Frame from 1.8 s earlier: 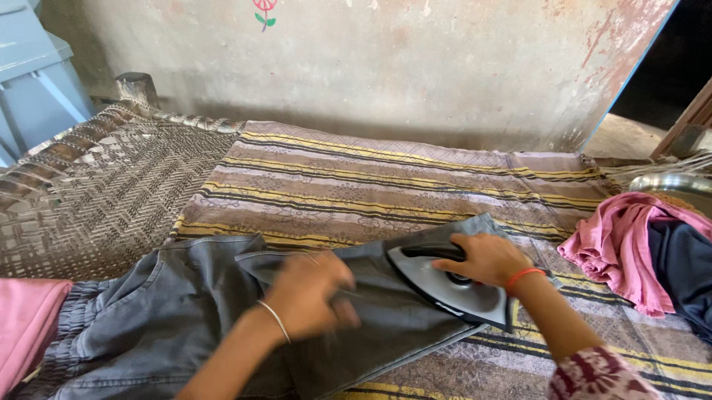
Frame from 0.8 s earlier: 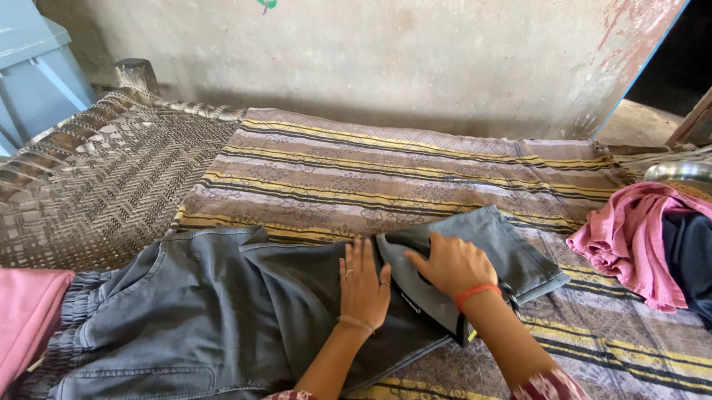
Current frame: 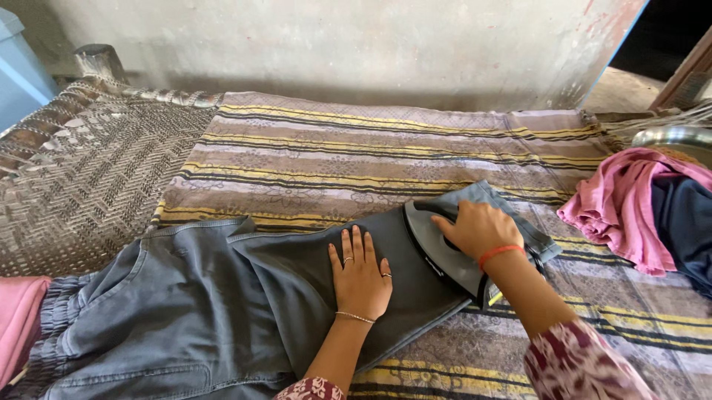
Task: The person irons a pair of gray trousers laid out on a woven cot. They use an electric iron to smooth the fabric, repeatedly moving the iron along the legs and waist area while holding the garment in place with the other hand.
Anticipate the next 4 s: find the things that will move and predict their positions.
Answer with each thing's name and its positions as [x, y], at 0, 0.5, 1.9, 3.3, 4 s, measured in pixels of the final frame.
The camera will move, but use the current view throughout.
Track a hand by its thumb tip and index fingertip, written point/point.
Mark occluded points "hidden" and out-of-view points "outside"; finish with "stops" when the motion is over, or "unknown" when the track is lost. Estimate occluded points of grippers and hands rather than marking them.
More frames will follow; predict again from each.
electric iron: [451, 249] [490, 260] [514, 230] [452, 261] [496, 238]
right hand: [436, 220]/[466, 219] [473, 228]/[506, 229] [499, 201]/[531, 205] [435, 240]/[462, 229] [475, 211]/[508, 214]

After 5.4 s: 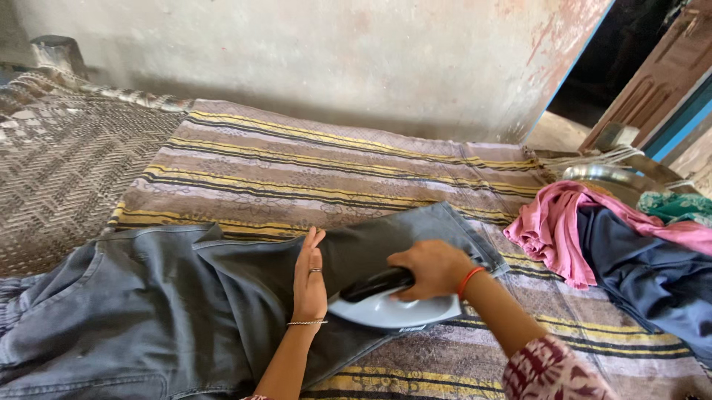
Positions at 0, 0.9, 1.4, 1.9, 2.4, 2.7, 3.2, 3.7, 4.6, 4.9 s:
electric iron: [392, 300] [387, 289] [403, 265] [416, 254] [384, 251] [418, 249] [479, 262] [481, 255] [467, 261] [468, 247]
left hand: [316, 250]/[315, 229] [314, 249]/[322, 233] [319, 251]/[323, 234] [332, 255]/[332, 238] [338, 260]/[332, 240] [343, 266]/[332, 243] [348, 269]/[337, 247] [348, 271]/[338, 248] stops
right hand: [394, 299]/[405, 279] [394, 284]/[396, 262] [403, 257]/[407, 240] [414, 243]/[420, 231] [380, 243]/[392, 229] [413, 239]/[424, 227] [471, 243]/[490, 238] [474, 234]/[495, 229] [460, 244]/[479, 241] [460, 229]/[480, 225]

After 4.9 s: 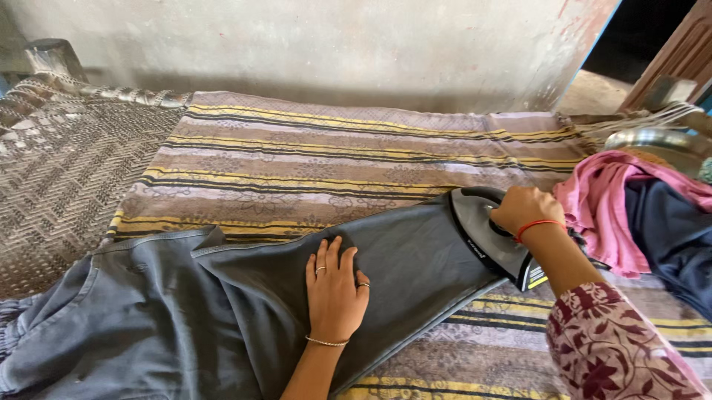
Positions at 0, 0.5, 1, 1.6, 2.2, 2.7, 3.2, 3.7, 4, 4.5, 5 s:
electric iron: [498, 233] [531, 263] [645, 261] [705, 281] [619, 267] [614, 268] [451, 278] [385, 319] [368, 330] [409, 300] [400, 289]
gray trousers: [220, 313] [220, 313] [220, 313] [272, 282] [267, 311] [227, 335] [211, 328] stops
left hand: [356, 272]/[349, 249] [353, 271]/[347, 247] [412, 280]/[402, 252] [528, 196]/[517, 198] [402, 347]/[389, 333] outside outside [276, 293]/[277, 273] [267, 294]/[249, 263] [265, 292]/[248, 262] [261, 290]/[249, 263]
right hand: [489, 213]/[513, 206] [529, 240]/[553, 231] [660, 264]/[663, 283] [710, 287]/outside [631, 281]/[650, 288] [634, 267]/[628, 268] [452, 278]/[458, 250] [372, 325]/[385, 287] [340, 284]/[376, 300] [390, 257]/[413, 267] [388, 244]/[416, 261]

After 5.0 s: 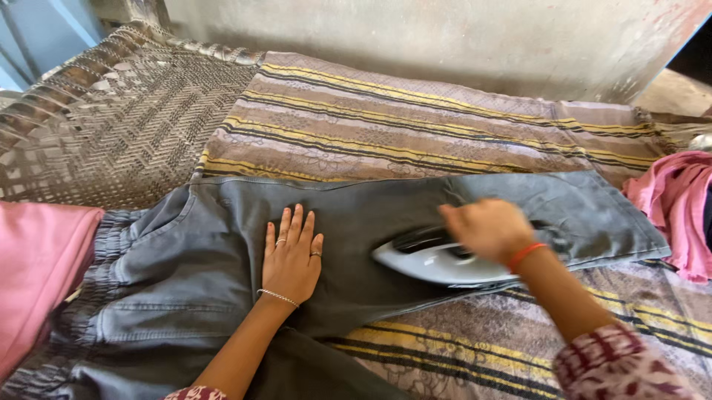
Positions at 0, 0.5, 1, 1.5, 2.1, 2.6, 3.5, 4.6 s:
electric iron: [451, 257] [453, 241] [443, 223] [392, 213] [419, 204] [455, 196] [517, 238] [462, 215]
right hand: [446, 212]/[469, 234] [446, 196]/[464, 213] [435, 176]/[455, 201] [384, 167]/[405, 188] [407, 158]/[427, 180] [447, 150]/[465, 171] [513, 197]/[520, 201] [451, 171]/[476, 194]

